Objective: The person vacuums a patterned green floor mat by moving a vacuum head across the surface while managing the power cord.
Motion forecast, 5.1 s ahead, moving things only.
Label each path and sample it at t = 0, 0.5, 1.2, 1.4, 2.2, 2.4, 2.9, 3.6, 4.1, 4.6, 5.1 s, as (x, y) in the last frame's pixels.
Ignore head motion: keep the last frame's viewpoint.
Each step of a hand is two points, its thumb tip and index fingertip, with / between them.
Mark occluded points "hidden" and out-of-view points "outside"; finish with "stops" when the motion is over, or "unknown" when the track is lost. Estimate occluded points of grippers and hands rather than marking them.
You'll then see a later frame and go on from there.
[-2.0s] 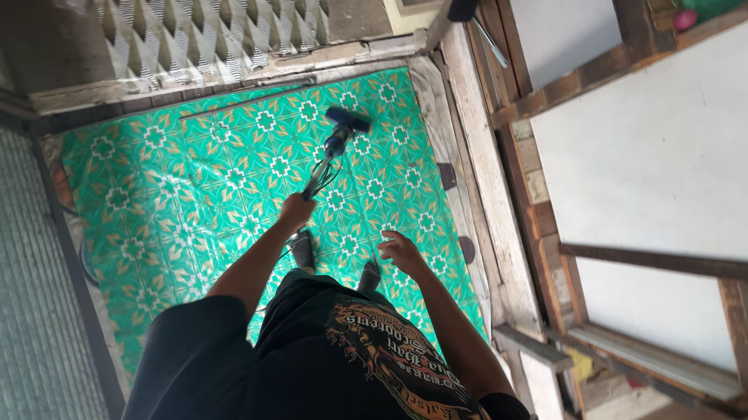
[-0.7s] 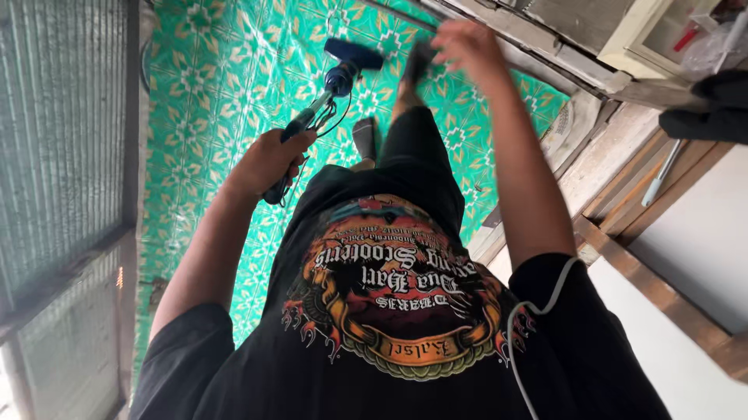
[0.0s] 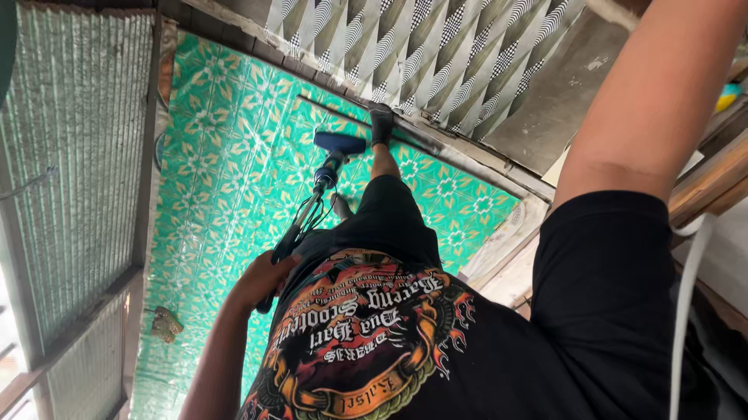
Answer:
blue stick vacuum cleaner: (325, 178) (320, 178) (325, 176) (331, 209) (352, 236) (357, 253) (356, 310) (345, 331) (354, 396) outside outside
black power cord: (319, 216) (315, 213) (315, 210) (332, 229) (358, 258) (360, 274) (364, 326) (344, 354) (349, 412) outside outside
left hand: (297, 257)/(285, 273) (293, 253)/(281, 272) (291, 248)/(276, 266) (304, 258)/(288, 277) (347, 300)/(342, 306) (362, 319)/(358, 324) (367, 354)/(366, 359) (358, 402)/(361, 390) outside outside outside
right hand: outside (478, 14)/(477, 14) (375, 112)/(381, 108) (336, 196)/(325, 177) (345, 276)/(331, 262) (363, 293)/(354, 274) (353, 352)/(362, 339) (333, 373)/(339, 372) outside outside outside

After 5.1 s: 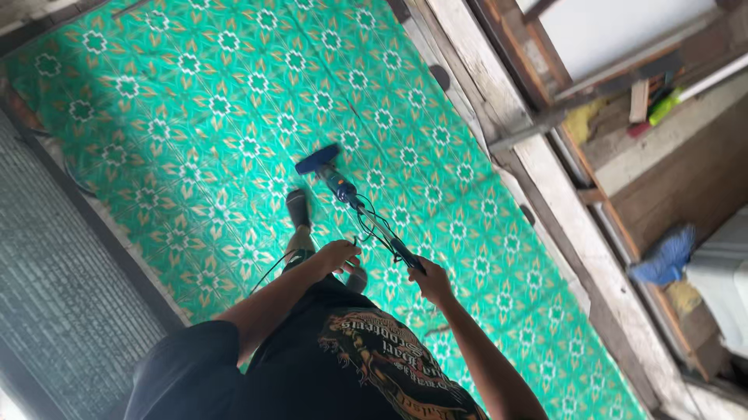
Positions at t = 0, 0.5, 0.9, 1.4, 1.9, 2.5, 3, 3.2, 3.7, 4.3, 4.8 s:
blue stick vacuum cleaner: (345, 192) (295, 126) (309, 158) (341, 203) (288, 133) (259, 117) (263, 144) (265, 124) (242, 18) outside (259, 60)
black power cord: (366, 231) (312, 178) (328, 202) (361, 240) (299, 176) (266, 150) (267, 175) (269, 156) (249, 59) (248, 35) (271, 90)
left hand: (360, 250)/(358, 256) (315, 208)/(315, 213) (340, 228)/(339, 233) (366, 251)/(361, 258) (320, 213)/(316, 215) (288, 195)/(273, 197) (280, 212)/(275, 217) (286, 193)/(280, 201) (270, 107)/(265, 115) (269, 76)/(266, 89) (299, 124)/(298, 136)
right hand: (410, 270)/(411, 258) (352, 194)/(357, 175) (368, 233)/(371, 210) (401, 293)/(405, 271) (316, 199)/(321, 201) (283, 179)/(285, 183) (337, 173)/(334, 176) (341, 160)/(338, 164) (345, 88)/(344, 94) (357, 77)/(354, 82) (359, 91)/(357, 97)

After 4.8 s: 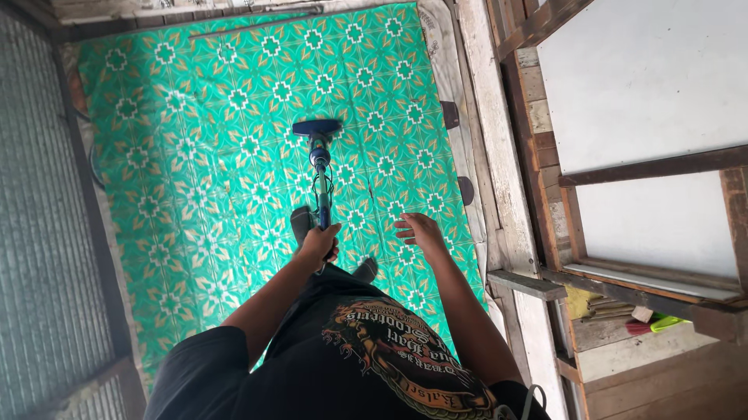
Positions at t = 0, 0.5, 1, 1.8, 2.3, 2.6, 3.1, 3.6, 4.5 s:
blue stick vacuum cleaner: (320, 159) (321, 133) (303, 79) (336, 191) (346, 190) (320, 155) (285, 90) (300, 126) (392, 294)
black power cord: (323, 187) (326, 160) (308, 108) (355, 223) (365, 243) (334, 213) (289, 163) (297, 184) (381, 360)
left hand: (339, 224)/(334, 235) (345, 189)/(343, 200) (327, 138)/(325, 151) (389, 255)/(386, 263) (388, 274)/(376, 282) (340, 241)/(332, 248) (286, 206)/(278, 201) (275, 216)/(275, 218) (347, 396)/(342, 390)
right hand: (406, 215)/(402, 216) (423, 208)/(417, 209) (426, 172)/(420, 174) (388, 248)/(386, 254) (385, 252)/(385, 256) (368, 211)/(367, 215) (326, 137)/(325, 124) (343, 169)/(339, 157) (438, 331)/(433, 316)

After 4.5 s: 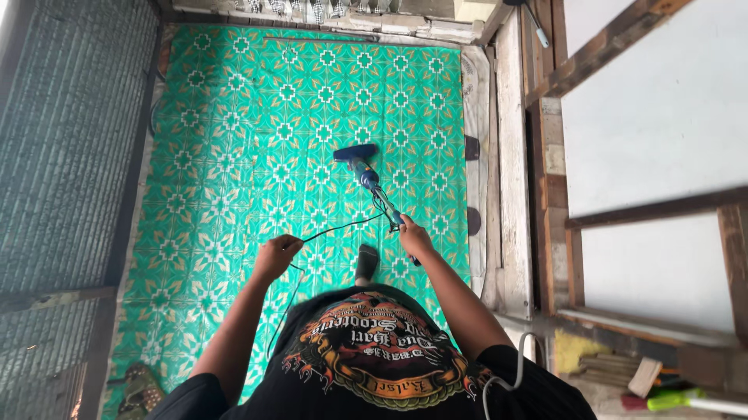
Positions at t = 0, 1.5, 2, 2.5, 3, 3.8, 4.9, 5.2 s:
blue stick vacuum cleaner: (369, 181) (408, 341) (396, 279) (379, 227) (361, 138) (336, 72) (335, 223) (349, 242)
black power cord: (341, 226) (393, 396) (372, 332) (357, 274) (348, 185) (315, 118) (328, 265) (342, 292)
left hand: (301, 244)/(298, 242) (377, 381)/(371, 388) (348, 348)/(344, 352) (332, 302)/(328, 298) (329, 215)/(324, 213) (292, 144)/(289, 146) (318, 317)/(350, 295) (326, 347)/(359, 324)
right hand: (402, 225)/(402, 216) outside/(436, 412) (414, 360)/(420, 343) (394, 288)/(400, 276) (383, 191)/(387, 181) (357, 125)/(361, 107) (323, 325)/(349, 303) (340, 352)/(359, 330)

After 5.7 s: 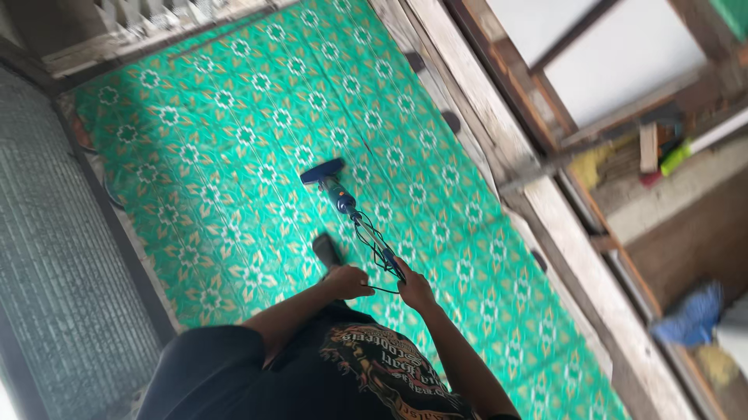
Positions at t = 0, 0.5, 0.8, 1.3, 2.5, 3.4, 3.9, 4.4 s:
blue stick vacuum cleaner: (346, 204) (306, 135) (279, 91) (242, 45) (315, 173) (360, 181) (294, 144) (204, 54)
black power cord: (381, 288) (336, 211) (309, 173) (283, 111) (348, 220) (380, 228) (309, 192) (235, 117)
left hand: (372, 294)/(362, 288) (318, 226)/(313, 227) (294, 194)/(292, 194) (264, 143)/(263, 144) (366, 251)/(354, 259) (372, 249)/(376, 252) (298, 223)/(300, 224) (242, 157)/(242, 157)
right hand: (401, 284)/(397, 255) (356, 192)/(350, 164) (326, 146)/(321, 122) (292, 95)/(285, 73) (364, 235)/(359, 209) (426, 254)/(420, 229) (356, 193)/(348, 174) (257, 102)/(251, 84)

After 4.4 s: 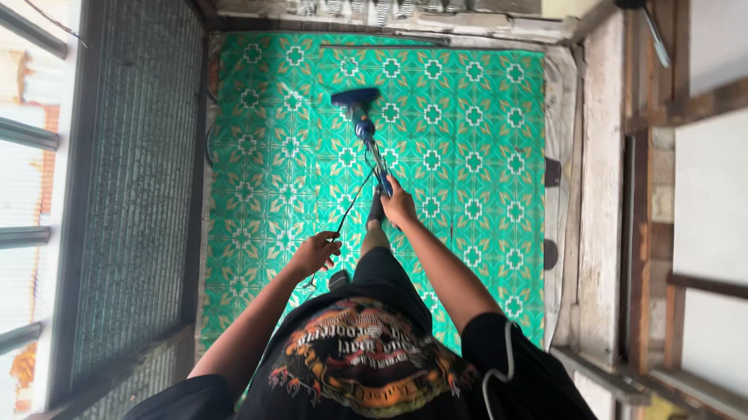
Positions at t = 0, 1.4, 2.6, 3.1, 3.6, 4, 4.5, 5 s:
blue stick vacuum cleaner: (365, 131) (369, 232) (423, 388) (414, 311) (414, 214) (414, 160) (409, 123) (397, 188)
black power cord: (354, 202) (348, 288) outside (386, 351) (382, 270) (372, 220) (370, 174) (354, 232)
left hand: (336, 246)/(335, 239) (311, 304)/(319, 304) (379, 394)/(366, 403) (349, 349)/(341, 361) (351, 293)/(351, 294) (339, 245)/(339, 243) (333, 191)/(326, 209) (341, 242)/(325, 258)
right hand: (381, 198)/(387, 177) (385, 302)/(394, 278) outside (409, 388)/(421, 364) (406, 276)/(422, 260) (407, 221)/(422, 206) (410, 177)/(423, 163) (407, 256)/(420, 238)

